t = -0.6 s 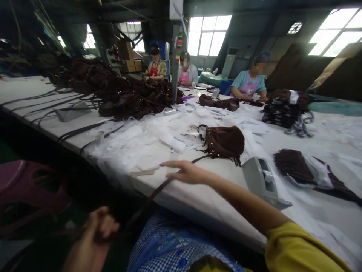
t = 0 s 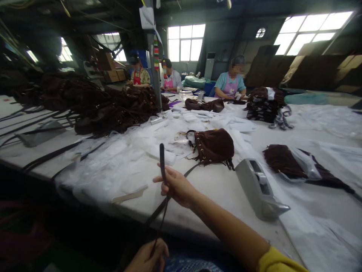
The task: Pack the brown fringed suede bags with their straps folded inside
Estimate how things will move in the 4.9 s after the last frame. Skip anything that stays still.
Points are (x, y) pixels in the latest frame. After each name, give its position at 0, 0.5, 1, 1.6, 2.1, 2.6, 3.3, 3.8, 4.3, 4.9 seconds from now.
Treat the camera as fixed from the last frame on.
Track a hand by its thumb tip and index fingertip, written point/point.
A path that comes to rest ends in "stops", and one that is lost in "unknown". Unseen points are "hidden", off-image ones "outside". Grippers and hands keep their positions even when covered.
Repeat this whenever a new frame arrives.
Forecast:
translucent white strap sleeve: hidden hidden hidden (139, 165) (165, 219) (166, 211) (186, 195) (200, 183) (201, 184) (101, 122)
left hand: (164, 240)/(166, 257) (146, 160)/(147, 162) (146, 134)/(144, 135) (136, 165)/(137, 164) (159, 195)/(165, 190) (160, 163)/(155, 169) (144, 154)/(153, 151) unknown
right hand: (163, 173)/(157, 166) (183, 166)/(176, 174) (177, 174)/(175, 186) (177, 178)/(175, 183) (165, 199)/(160, 197) (166, 192)/(162, 188) (185, 180)/(178, 179) (193, 170)/(190, 171) (190, 171)/(188, 168) (185, 171)/(179, 173)

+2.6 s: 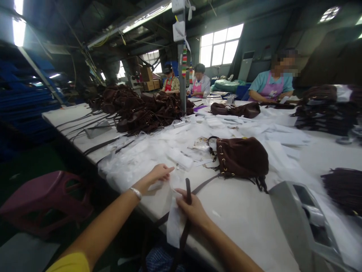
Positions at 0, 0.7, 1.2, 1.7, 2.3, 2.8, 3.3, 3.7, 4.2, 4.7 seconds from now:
brown suede drawstring bag with long strap: (242, 157) (235, 150) (232, 150) (235, 155) (230, 151) (228, 148) (233, 149) (233, 149) (238, 151) (239, 152)
translucent white strap sleeve: (174, 218) (196, 207) (214, 197) (215, 198) (132, 123) hidden hidden hidden hidden hidden
translucent white wrapping strip: hidden hidden hidden hidden hidden hidden hidden (170, 156) (164, 120) hidden
left hand: (175, 166)/(170, 171) (163, 155)/(171, 153) unknown
right hand: (176, 197)/(173, 192) (197, 189)/(191, 186) (207, 179)/(204, 180) (205, 181)/(203, 177) (199, 179)/(193, 180) (195, 179)/(190, 180) (194, 180)/(190, 181) (193, 180)/(188, 182) (194, 179)/(189, 181) (195, 179)/(191, 180)

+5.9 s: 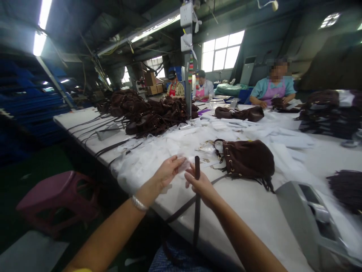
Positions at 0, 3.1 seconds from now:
brown suede drawstring bag with long strap: (248, 159) (229, 150)
left hand: (183, 157)/(183, 156) (165, 156)/(159, 160)
right hand: (185, 175)/(185, 166) (172, 177)/(171, 184)

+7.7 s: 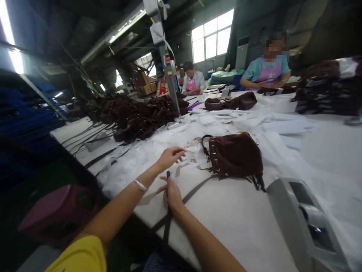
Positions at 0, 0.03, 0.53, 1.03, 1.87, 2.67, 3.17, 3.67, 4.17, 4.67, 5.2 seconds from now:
brown suede drawstring bag with long strap: (235, 156) (235, 156) (227, 154) (224, 157) (215, 158) (241, 155) (256, 154) (253, 156) (245, 163) (222, 155) (226, 154)
translucent white strap sleeve: hidden hidden hidden (160, 221) (151, 210) (233, 211) outside outside hidden hidden hidden
left hand: (185, 153)/(186, 153) (174, 152)/(175, 152) (150, 156)/(149, 158) (161, 209)/(165, 207) (97, 154)/(101, 150) outside outside (336, 166)/(315, 165) (318, 242)/(335, 240) (156, 167)/(154, 174) (155, 168)/(157, 170)
right hand: (166, 177)/(160, 178) (168, 176)/(160, 178) (168, 177)/(165, 175) (155, 187)/(155, 190) (147, 203)/(152, 210) unknown

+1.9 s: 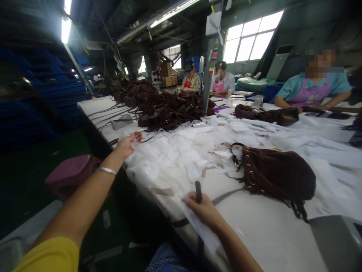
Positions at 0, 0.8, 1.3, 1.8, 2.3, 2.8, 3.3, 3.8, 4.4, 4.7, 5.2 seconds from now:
brown suede drawstring bag with long strap: (277, 173) (308, 178) (328, 181) (317, 181) (314, 188) (279, 171) (276, 170) (282, 174) (284, 172) (285, 181) (259, 212)
translucent white strap sleeve: (184, 204) (319, 242) outside outside hidden hidden hidden hidden hidden hidden hidden
translucent white strap sleeve: hidden hidden hidden hidden hidden (196, 168) (192, 170) (192, 179) (169, 174) (133, 194) (91, 249)

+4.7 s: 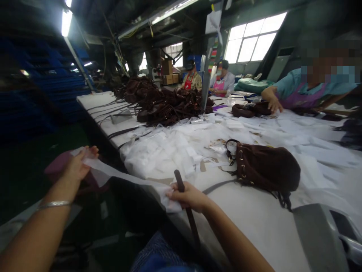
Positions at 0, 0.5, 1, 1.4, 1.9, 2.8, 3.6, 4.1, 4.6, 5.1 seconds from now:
brown suede drawstring bag with long strap: (267, 168) (239, 189) (220, 180) (211, 183) (210, 179) (219, 177) (221, 178) (222, 178) (231, 182) (221, 190)
translucent white strap sleeve: (130, 179) (91, 220) (107, 231) (92, 252) (95, 244) (93, 245) (87, 247) (98, 240) (76, 236) (34, 237)
left hand: (90, 150)/(95, 150) (113, 233)/(121, 216) (104, 256)/(114, 254) (82, 221)/(90, 212) (99, 228)/(102, 220) (96, 223)/(99, 217) (96, 226)/(99, 222) (107, 229)/(111, 222) (80, 225)/(83, 216) (67, 225)/(72, 219)
right hand: (168, 194)/(172, 197) (103, 206)/(105, 208) (121, 193)/(128, 197) (100, 251)/(107, 246) (122, 221)/(114, 235) (106, 248)/(107, 253) (110, 241)/(111, 243) (111, 238)/(112, 244) (108, 244)/(109, 244) (100, 237)/(101, 213)

